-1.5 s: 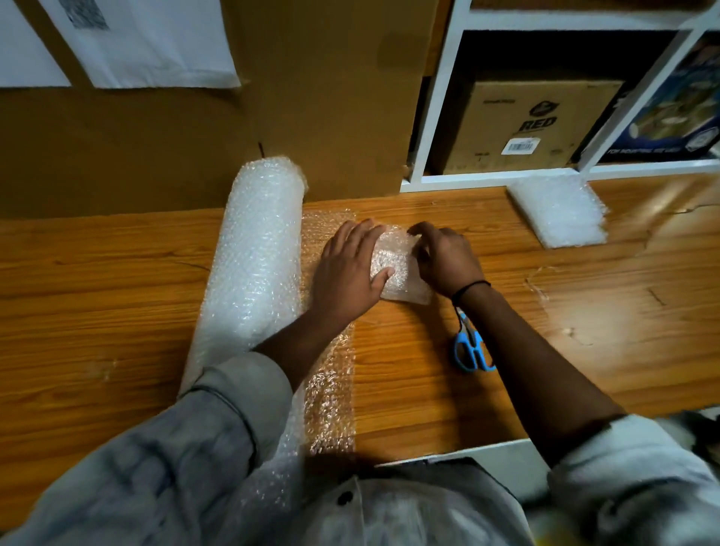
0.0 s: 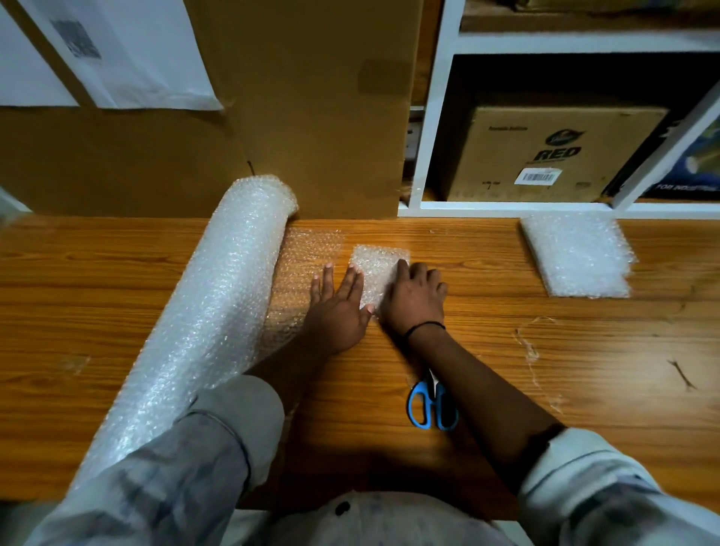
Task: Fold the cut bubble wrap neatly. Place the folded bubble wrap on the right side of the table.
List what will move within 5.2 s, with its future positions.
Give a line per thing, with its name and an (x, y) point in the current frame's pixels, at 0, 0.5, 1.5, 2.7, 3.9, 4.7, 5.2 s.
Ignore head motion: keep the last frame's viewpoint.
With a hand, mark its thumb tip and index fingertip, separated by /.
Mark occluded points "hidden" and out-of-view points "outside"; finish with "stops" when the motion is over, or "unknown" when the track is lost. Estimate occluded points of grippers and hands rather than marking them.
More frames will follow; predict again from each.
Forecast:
bubble wrap roll: (202, 315) (202, 315) (202, 315) (202, 315) (202, 315) (188, 326) (190, 313)
cut bubble wrap piece: (377, 274) (371, 270) (568, 241) (577, 252) stops
left hand: (369, 304)/(357, 270) (369, 304)/(358, 270) (556, 252)/(543, 215) (570, 248)/(550, 220) (401, 300)/(386, 268) (249, 378)/(253, 330) (242, 369)/(240, 315)
right hand: (388, 292)/(404, 267) (391, 278)/(393, 244) (601, 234)/(594, 205) (573, 239)/(571, 218) (410, 302)/(410, 269) (238, 404)/(268, 353) (272, 383)/(296, 339)

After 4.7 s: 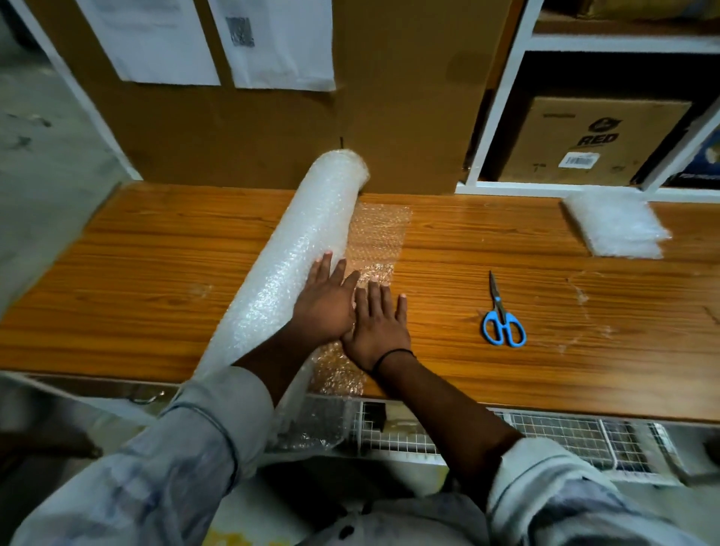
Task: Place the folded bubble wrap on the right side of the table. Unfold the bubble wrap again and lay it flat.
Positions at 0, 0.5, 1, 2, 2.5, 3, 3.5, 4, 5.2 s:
bubble wrap roll: (287, 268) (294, 255) (297, 257) (298, 268) (310, 278) (298, 280) stops
blue-handled scissors: (499, 314) (499, 314) (499, 314) (499, 314) (499, 314) (499, 314) (499, 314) (499, 314) (495, 349)
left hand: (353, 299)/(355, 263) (346, 293)/(344, 251) (359, 285)/(358, 258) (347, 290)/(349, 262) (356, 310)/(350, 275) (390, 343)/(375, 300) (386, 366)/(372, 318) (388, 384)/(372, 334) (402, 474)/(410, 390)
right hand: (345, 318)/(363, 285) (370, 305)/(386, 275) (347, 312)/(373, 278) (413, 297)/(414, 280) (440, 307)/(438, 287) (418, 327)/(435, 295) (434, 347)/(451, 311) (452, 361)/(466, 323) (488, 377)/(507, 367)

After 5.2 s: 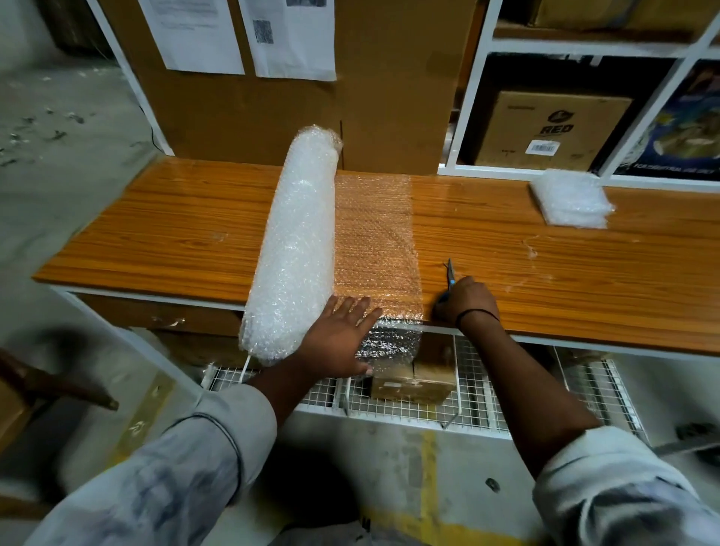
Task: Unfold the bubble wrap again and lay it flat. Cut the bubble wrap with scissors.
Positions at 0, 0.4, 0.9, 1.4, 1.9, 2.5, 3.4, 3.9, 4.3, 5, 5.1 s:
blue-handled scissors: (451, 284) (443, 292) (433, 298) (390, 363) (348, 411) (333, 431) (337, 398) (341, 384) (343, 366) (344, 350) (346, 348)
left hand: (369, 369)/(379, 306) (343, 346)/(381, 311) (327, 339)/(367, 308) (335, 355)/(346, 335) (328, 355)/(331, 343) (323, 359)/(322, 350) (325, 359)/(324, 349) (324, 362)/(326, 350) (320, 361)/(327, 349) (319, 351)/(325, 343) (319, 351)/(325, 341)
right hand: (442, 302)/(460, 297) (441, 309)/(456, 306) (434, 308)/(446, 296) (376, 373)/(377, 369) (337, 404)/(329, 422) (311, 427)/(319, 446) (316, 401)/(315, 410) (322, 381)/(321, 402) (325, 364)/(325, 391) (325, 348)/(325, 364) (326, 346)/(326, 362)

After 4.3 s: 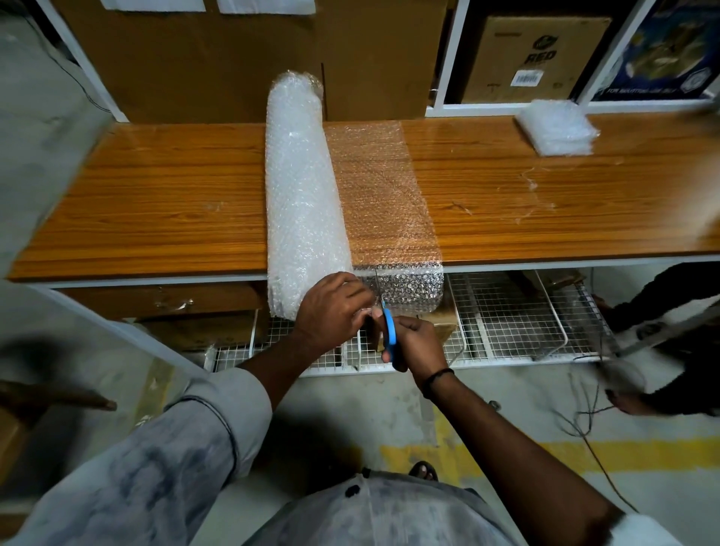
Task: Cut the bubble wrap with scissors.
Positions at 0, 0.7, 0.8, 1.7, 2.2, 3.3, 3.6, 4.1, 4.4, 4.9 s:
blue-handled scissors: (386, 314) (383, 299) (384, 297) (378, 274) (376, 276) (365, 254) (365, 246) (364, 235) (365, 231) (369, 227)
left hand: (361, 313)/(367, 300) (359, 304)/(364, 295) (359, 303)/(363, 294) (356, 300)/(363, 295) (372, 228)/(378, 221) (344, 253)/(348, 249) (342, 254)/(346, 248) (349, 251)/(346, 249) (353, 250)/(347, 249) (350, 240)/(351, 241)
right hand: (375, 313)/(377, 339) (370, 298)/(371, 314) (371, 296)/(371, 313) (378, 284)/(374, 295) (371, 280)/(367, 292) (362, 259)/(366, 275) (353, 247)/(366, 267) (351, 230)/(362, 252) (352, 226)/(364, 248) (360, 226)/(370, 242)

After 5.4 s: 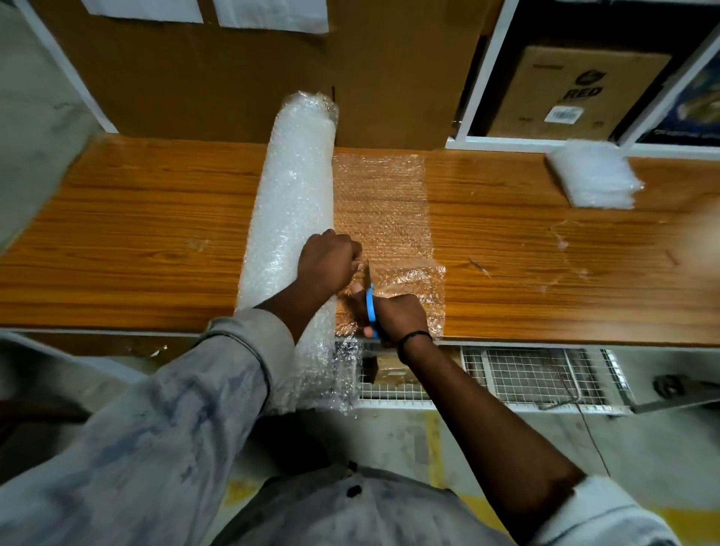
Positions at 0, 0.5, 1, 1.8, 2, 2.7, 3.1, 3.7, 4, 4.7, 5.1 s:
blue-handled scissors: (370, 296) (365, 275) (366, 266) (367, 251) (367, 243) (371, 236) (372, 238) (372, 222) (371, 219) (374, 207) (374, 196)
left hand: (355, 260)/(352, 257) (350, 262)/(351, 258) (350, 258)/(350, 253) (347, 254)/(346, 251) (348, 252)/(347, 250) (347, 248)/(352, 243) (360, 216)/(360, 213) (355, 217)/(362, 213) (355, 214)/(362, 210) (355, 209)/(359, 201) (356, 208)/(360, 204)
right hand: (354, 295)/(365, 317) (353, 270)/(361, 293) (348, 262)/(356, 285) (351, 241)/(362, 268) (347, 232)/(362, 260) (347, 224)/(371, 250) (359, 235)/(369, 252) (356, 214)/(363, 235) (354, 209)/(363, 234) (357, 195)/(367, 217) (351, 179)/(368, 210)

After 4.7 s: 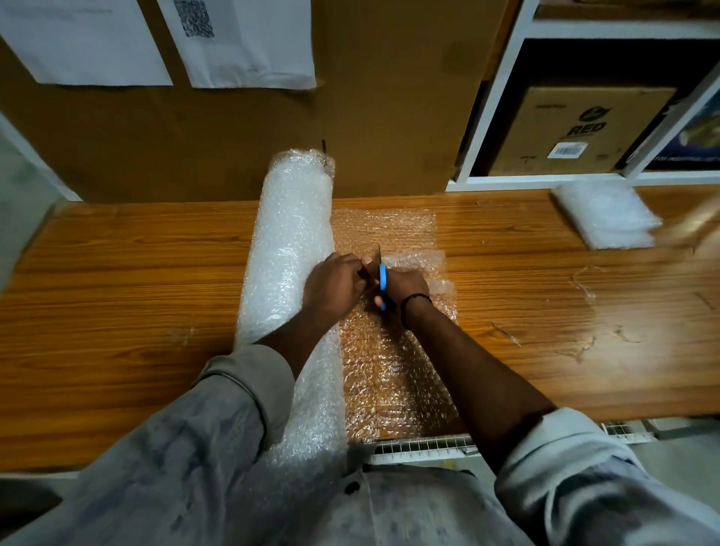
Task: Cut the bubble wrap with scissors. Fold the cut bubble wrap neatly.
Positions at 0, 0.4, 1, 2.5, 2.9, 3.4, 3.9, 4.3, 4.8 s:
blue-handled scissors: (382, 274) (381, 261) (383, 247) (380, 224) (399, 224) (431, 265) (490, 306) (495, 323) (519, 312)
cut bubble wrap piece: hidden (416, 277) (416, 277) (416, 277) (416, 277) (416, 277) (416, 277) (416, 277) (432, 287)
left hand: (362, 279)/(364, 267) (363, 277)/(366, 272) (372, 280)/(368, 279) (371, 281)/(367, 280) (371, 282)/(369, 280) (372, 286)/(375, 273) (410, 329)/(413, 317) (409, 340)/(412, 335) (443, 352)/(446, 347)
right hand: (363, 264)/(375, 284) (355, 248)/(374, 274) (357, 234)/(378, 261) (381, 227)/(389, 235) (380, 218)/(390, 238) (419, 270)/(441, 273) (497, 316)/(515, 310) (507, 328)/(520, 320) (525, 319)/(533, 316)

